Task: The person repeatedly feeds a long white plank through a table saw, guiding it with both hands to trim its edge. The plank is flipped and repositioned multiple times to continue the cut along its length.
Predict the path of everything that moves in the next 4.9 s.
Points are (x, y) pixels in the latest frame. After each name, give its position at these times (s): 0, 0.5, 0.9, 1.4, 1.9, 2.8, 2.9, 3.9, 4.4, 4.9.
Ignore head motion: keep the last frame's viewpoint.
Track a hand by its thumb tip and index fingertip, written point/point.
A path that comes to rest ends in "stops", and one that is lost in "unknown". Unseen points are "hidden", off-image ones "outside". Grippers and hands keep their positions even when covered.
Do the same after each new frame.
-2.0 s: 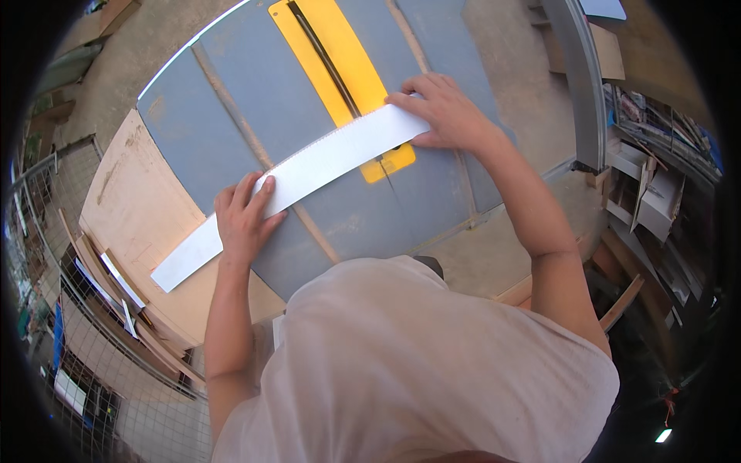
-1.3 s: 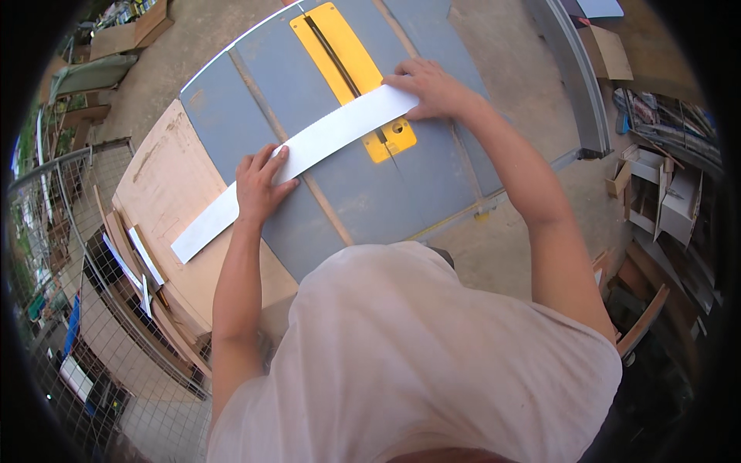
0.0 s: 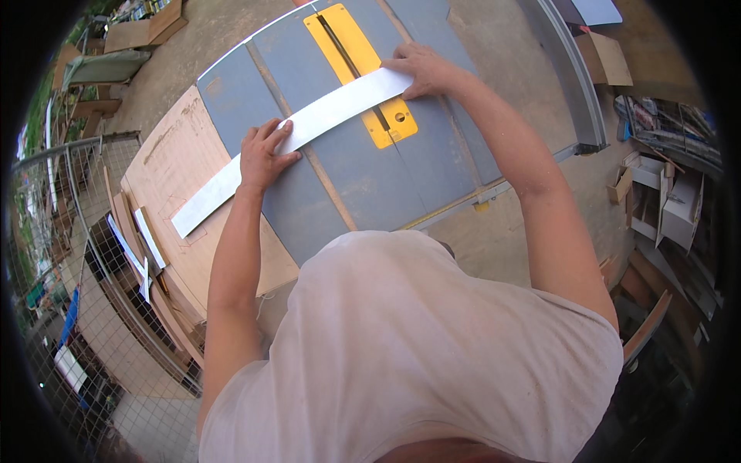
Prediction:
long white plank: (299, 127) (298, 126) (297, 123) (295, 119) (292, 114) (285, 107) (284, 106) (274, 91) (266, 72) (299, 137)
left hand: (295, 156)/(290, 123) (293, 153)/(289, 120) (292, 151)/(287, 118) (287, 146)/(283, 113) (284, 143)/(281, 109) (280, 134)/(276, 100) (280, 133)/(275, 99) (272, 116)/(267, 84) (263, 97)/(260, 68) (298, 162)/(297, 125)
right hand: (406, 96)/(384, 65) (404, 92)/(383, 62) (402, 88)/(381, 59) (401, 84)/(379, 56) (395, 82)/(376, 53) (391, 73)/(370, 44) (391, 71)/(369, 43) (381, 53)/(359, 26) (373, 38)/(353, 14) (429, 100)/(406, 70)

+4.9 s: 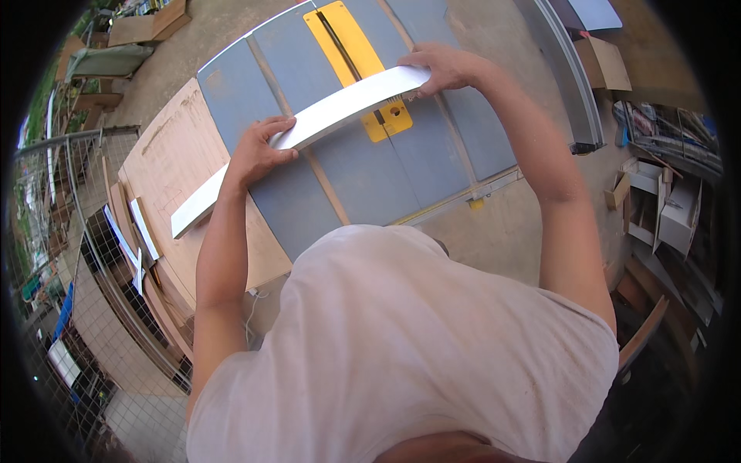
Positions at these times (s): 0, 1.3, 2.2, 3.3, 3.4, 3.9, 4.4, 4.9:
long white plank: (295, 131) (317, 153) (314, 145) (296, 138) (295, 138) (298, 136) (297, 132) (296, 129)
left hand: (294, 155)/(293, 119) (301, 189)/(298, 151) (296, 181)/(293, 146) (295, 161)/(291, 129) (294, 160)/(290, 129) (293, 158)/(289, 128) (292, 157)/(287, 128) (289, 154)/(284, 124)
right hand: (425, 96)/(402, 67) (424, 120)/(403, 90) (418, 114)/(396, 85) (411, 104)/(390, 72) (410, 103)/(389, 72) (405, 104)/(388, 72) stops

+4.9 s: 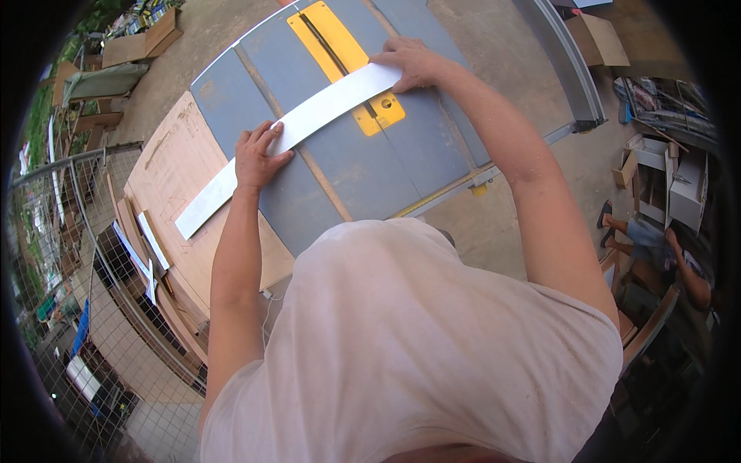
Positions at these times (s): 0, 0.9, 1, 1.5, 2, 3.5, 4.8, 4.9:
long white plank: (291, 128) (287, 124) (288, 123) (286, 121) (284, 118) (274, 111) (264, 99) (263, 97)
left hand: (287, 154)/(279, 125) (285, 147)/(278, 119) (284, 148)/(277, 119) (282, 146)/(275, 117) (280, 143)/(274, 114) (276, 132)/(269, 102) (269, 116)/(260, 88) (268, 114)/(259, 86)
right hand: (395, 91)/(372, 61) (395, 83)/(370, 54) (395, 83)/(370, 54) (393, 81)/(368, 52) (391, 78)/(367, 50) (386, 63)/(361, 37) (378, 46)/(352, 23) (376, 43)/(352, 21)

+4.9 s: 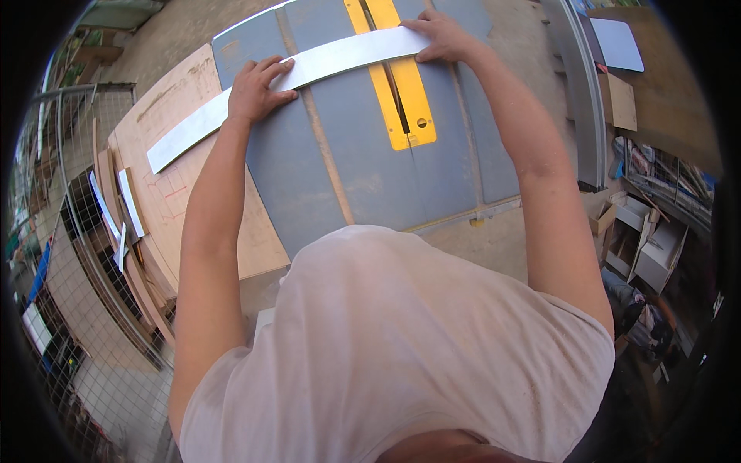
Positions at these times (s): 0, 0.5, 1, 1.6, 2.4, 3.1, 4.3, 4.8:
long white plank: (288, 73) (278, 50) (298, 107) (319, 152) (335, 153) (338, 147) (325, 137) (321, 131)
left hand: (289, 93)/(289, 60) (281, 67)/(283, 39) (300, 127)/(305, 97) (317, 172)/(322, 138) (307, 187)/(321, 149) (302, 184)/(317, 144) (305, 166)/(312, 132) (307, 156)/(311, 126)
right hand: (422, 52)/(405, 21) (413, 33)/outside (453, 86)/(435, 61) (448, 131)/(433, 98) (450, 139)/(431, 105) (444, 138)/(428, 105) (439, 122)/(423, 90) (438, 116)/(421, 83)

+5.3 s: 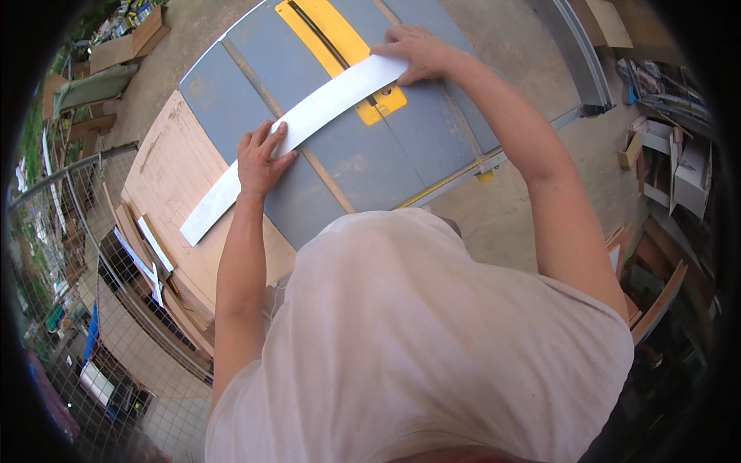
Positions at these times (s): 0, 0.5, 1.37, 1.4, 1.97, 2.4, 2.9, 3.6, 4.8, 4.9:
long white plank: (293, 126) (289, 121) (284, 114) (280, 110) (281, 107) (280, 94) (270, 98) (258, 95) (236, 68) (245, 79)
left hand: (291, 154)/(284, 125) (288, 148)/(281, 120) (282, 141)/(275, 111) (282, 141)/(275, 111) (278, 137)/(271, 107) (275, 132)/(268, 103) (271, 123)/(264, 94) (269, 110)/(261, 83) (242, 73)/(232, 48) (255, 92)/(243, 64)
right hand: (402, 79)/(374, 51) (400, 74)/(370, 47) (393, 67)/(365, 39) (393, 66)/(364, 38) (390, 62)/(362, 35) (386, 58)/(358, 31) (382, 46)/(352, 22) (380, 34)/(349, 10) outside outside

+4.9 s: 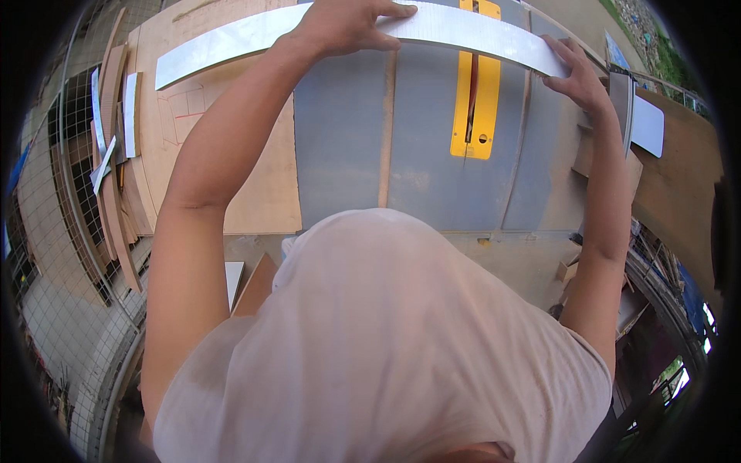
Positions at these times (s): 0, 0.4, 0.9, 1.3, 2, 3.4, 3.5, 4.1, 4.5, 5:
long white plank: (382, 20) (375, 121) (369, 126) (375, 137) (392, 131) (396, 123) (395, 123) (395, 121) (390, 115) (383, 102)
left hand: (391, 43)/(406, 10) (363, 139)/(386, 110) (353, 143)/(374, 106) (348, 160)/(372, 121) (347, 154)/(371, 121) (341, 146)/(367, 112) (341, 145)/(367, 112) (341, 143)/(368, 110) (341, 136)/(364, 105) (345, 123)/(367, 92)
right hand: (549, 78)/(544, 37) (513, 161)/(511, 121) (493, 157)/(494, 122) (496, 165)/(494, 129) (495, 158)/(492, 124) (488, 154)/(489, 120) (488, 154)/(489, 120) (489, 153)/(489, 119) (489, 146)/(488, 112) (487, 137)/(489, 101)

